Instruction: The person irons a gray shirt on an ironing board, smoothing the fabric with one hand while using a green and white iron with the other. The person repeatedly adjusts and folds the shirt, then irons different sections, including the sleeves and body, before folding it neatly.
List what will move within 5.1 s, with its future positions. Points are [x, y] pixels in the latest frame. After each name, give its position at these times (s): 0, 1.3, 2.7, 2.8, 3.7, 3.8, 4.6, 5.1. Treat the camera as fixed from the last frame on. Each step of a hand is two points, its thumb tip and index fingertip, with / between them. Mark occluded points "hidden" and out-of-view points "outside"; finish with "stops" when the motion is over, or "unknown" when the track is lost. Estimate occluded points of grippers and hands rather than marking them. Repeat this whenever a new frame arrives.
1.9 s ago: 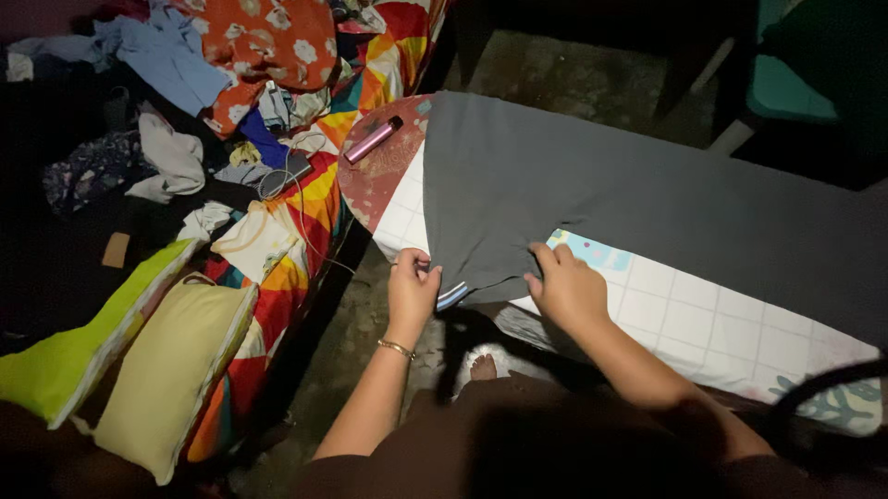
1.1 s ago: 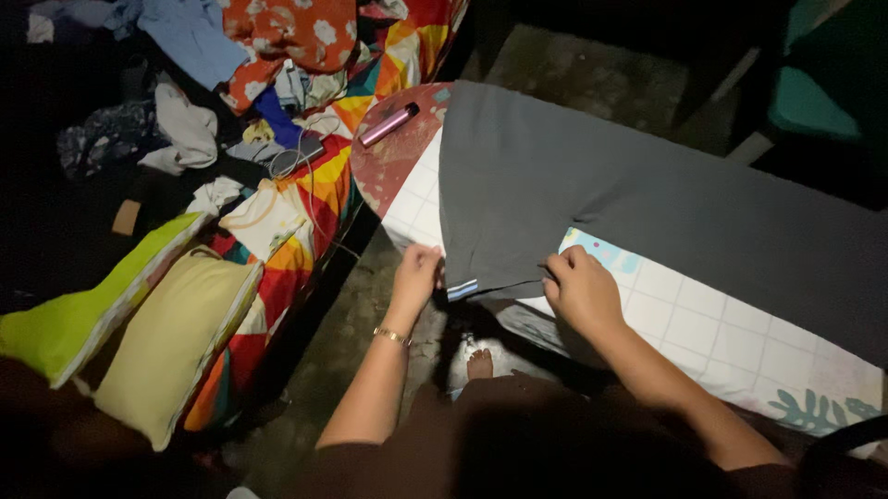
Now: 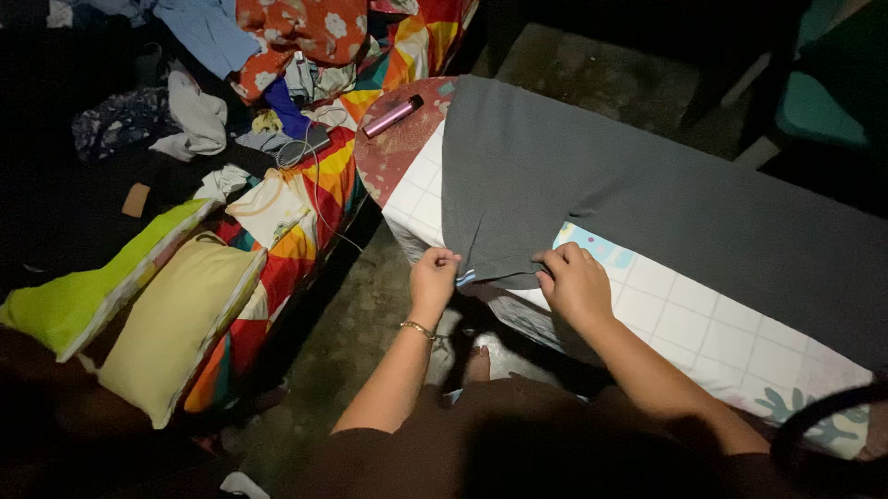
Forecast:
left hand: [456, 256]/[450, 256] [426, 268]/[431, 244] [511, 278]/[507, 270] [505, 275]/[500, 271] [452, 262]/[449, 267] [451, 260]/[449, 263] [456, 258]/[454, 259] [451, 264]/[448, 267]
right hand: [538, 276]/[537, 260] [526, 256]/[539, 231] [542, 284]/[544, 268] [544, 286]/[543, 268] [555, 292]/[554, 282] stops

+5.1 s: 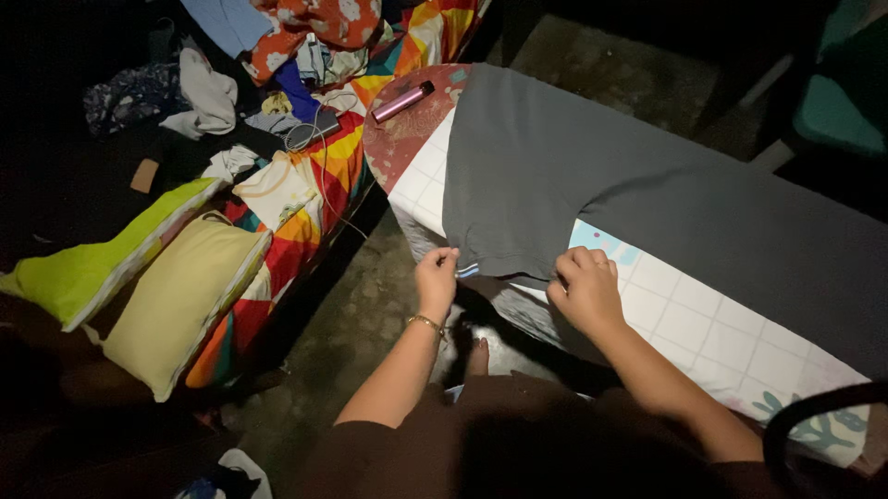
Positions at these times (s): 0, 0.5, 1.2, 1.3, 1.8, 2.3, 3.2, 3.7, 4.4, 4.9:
left hand: [454, 253]/[451, 255] [428, 251]/[429, 253] [421, 245]/[420, 246] [428, 244]/[429, 244] [517, 268]/[512, 246] [499, 266]/[500, 255] [436, 274]/[442, 262] [437, 274]/[446, 274] [431, 280]/[433, 280] [436, 259]/[444, 228]
right hand: [557, 284]/[559, 272] [559, 285]/[562, 282] [541, 260]/[557, 253] [524, 277]/[548, 257] [541, 269]/[547, 255] [552, 283]/[548, 267] [550, 283]/[549, 271] [524, 272]/[542, 275] [516, 304]/[500, 292] [511, 317]/[501, 306]

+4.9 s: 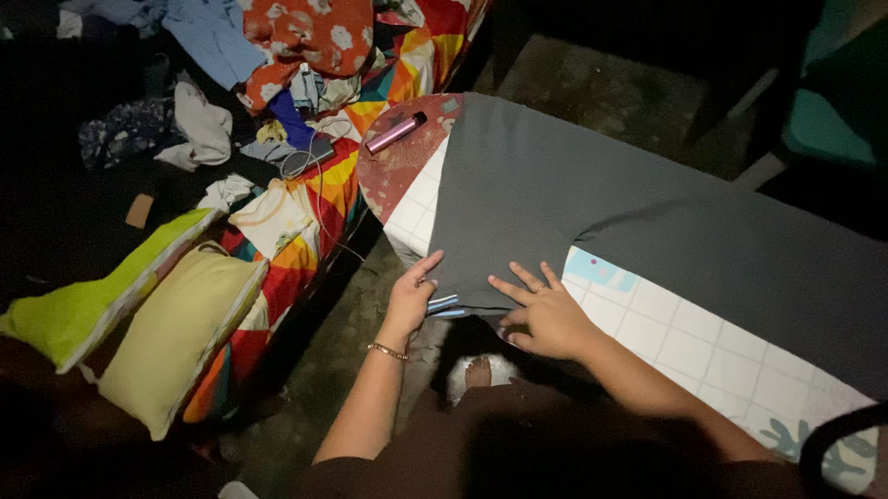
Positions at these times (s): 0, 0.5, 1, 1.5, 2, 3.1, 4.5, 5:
left hand: [436, 285]/[442, 254] [442, 290]/[431, 240] [453, 190]/[461, 170] [457, 157]/[462, 136] [474, 118]/[476, 88] [427, 252]/[429, 242] [494, 217]/[487, 172] [530, 261]/[542, 221]
right hand: [514, 343]/[503, 332] [508, 291]/[502, 266] [509, 316]/[483, 272] [504, 291]/[486, 267] [486, 276]/[488, 240] [537, 269]/[534, 261] [508, 246]/[531, 200] [639, 263]/[669, 226]

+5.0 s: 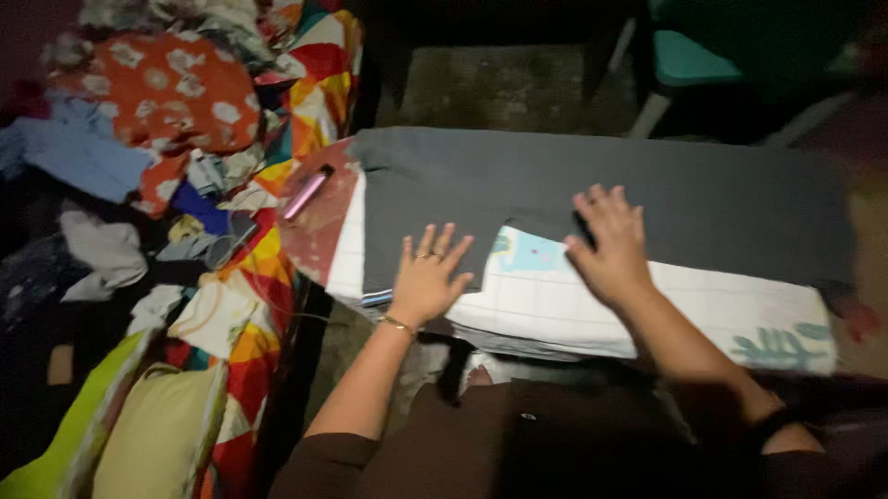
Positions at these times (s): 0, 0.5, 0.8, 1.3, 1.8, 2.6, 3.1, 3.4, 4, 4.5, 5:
gray shirt: [548, 198] [559, 204] [559, 204] [559, 204] [559, 204] [512, 191] [497, 182] [494, 182] [484, 175] [478, 176] [462, 176]
green and white iron: hidden outside outside outside outside [422, 253] [391, 239] [403, 235] [449, 251] [390, 255] [385, 256]
left hand: [472, 276]/[468, 235] [478, 226]/[518, 199] [506, 234]/[542, 203] [473, 273]/[500, 233] [383, 290]/[406, 251] [379, 301]/[373, 312] [374, 307]/[368, 315] [376, 305]/[371, 313] [374, 308]/[370, 314] [368, 310]/[369, 311] [366, 313]/[364, 313]
right hand: [567, 243]/[579, 199] [887, 223]/outside outside outside outside [413, 233]/[392, 208] [376, 214]/[359, 192] [395, 214]/[377, 190] [443, 239]/[417, 216] [385, 242]/[349, 220] [387, 243]/[343, 230]

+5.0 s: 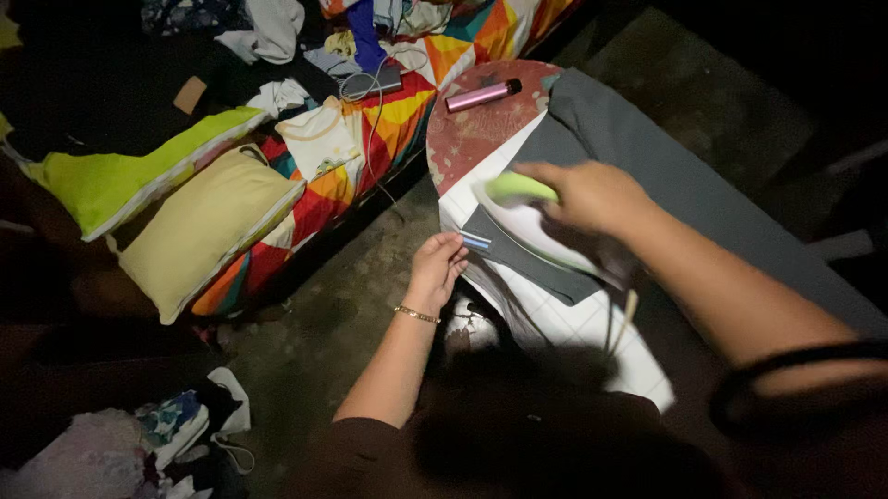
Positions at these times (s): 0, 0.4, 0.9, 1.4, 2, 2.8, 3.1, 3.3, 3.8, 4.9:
gray shirt: [680, 213] [676, 216] [674, 221] [674, 221] [674, 221] [680, 225] [686, 227] [690, 228] [684, 219] [680, 238]
green and white iron: [548, 229] [587, 256] [537, 244] [547, 278] [512, 271] [586, 272] [536, 233] [539, 235] [531, 218] [582, 259]
left hand: [456, 240]/[454, 238] [452, 240]/[439, 236] [430, 241]/[431, 237] [416, 257]/[426, 258] [400, 272]/[412, 271] [459, 233]/[462, 241] [461, 239]/[465, 247] stops
right hand: [547, 211]/[517, 166] [595, 247]/[561, 201] [538, 228]/[505, 187] [558, 265]/[519, 220] [512, 261]/[475, 218] [580, 258]/[564, 214] [525, 205]/[508, 167] [531, 206]/[510, 169] [522, 187]/[498, 153] [576, 231]/[571, 186]

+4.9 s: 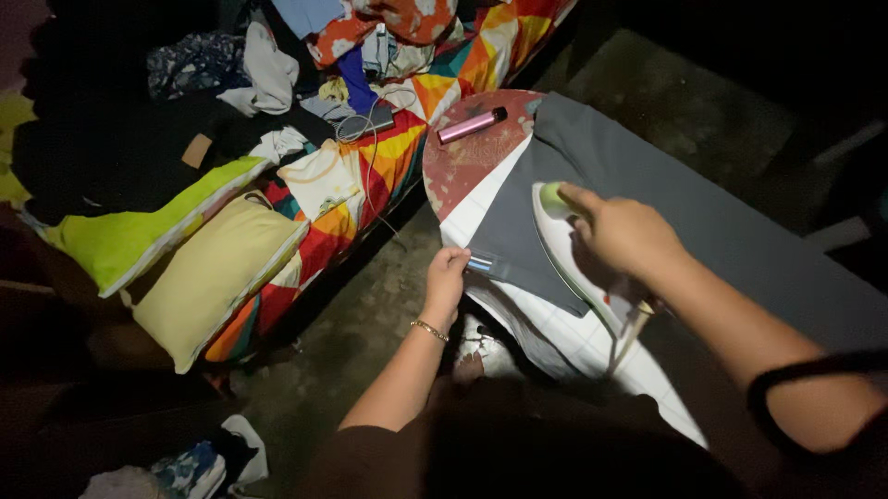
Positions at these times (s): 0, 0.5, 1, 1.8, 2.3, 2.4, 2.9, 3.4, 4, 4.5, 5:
gray shirt: [672, 219] [679, 212] [690, 221] [693, 217] [692, 210] [685, 203] [675, 211] [677, 215] [704, 229] [745, 214] [731, 234]
green and white iron: [583, 254] [576, 231] [574, 215] [627, 278] [597, 254] [612, 261] [615, 277] [590, 294] [681, 328] [750, 287] [786, 301]
left hand: [468, 250]/[468, 255] [460, 252]/[464, 255] [460, 252]/[464, 256] [458, 249]/[464, 252] [460, 245]/[464, 250] [457, 245]/[461, 249] [462, 252]/[465, 253] [462, 254]/[465, 255] [454, 252]/[459, 253] [570, 269]/[561, 253] [577, 287]/[578, 278]
right hand: [574, 227]/[562, 186] [572, 204]/[566, 166] [573, 181]/[561, 144] [637, 268]/[617, 222] [592, 244]/[565, 199] [613, 254]/[581, 212] [626, 276]/[581, 229] [606, 290]/[556, 255] [694, 322]/[651, 273] [753, 263]/[746, 213] [796, 282]/[789, 230]

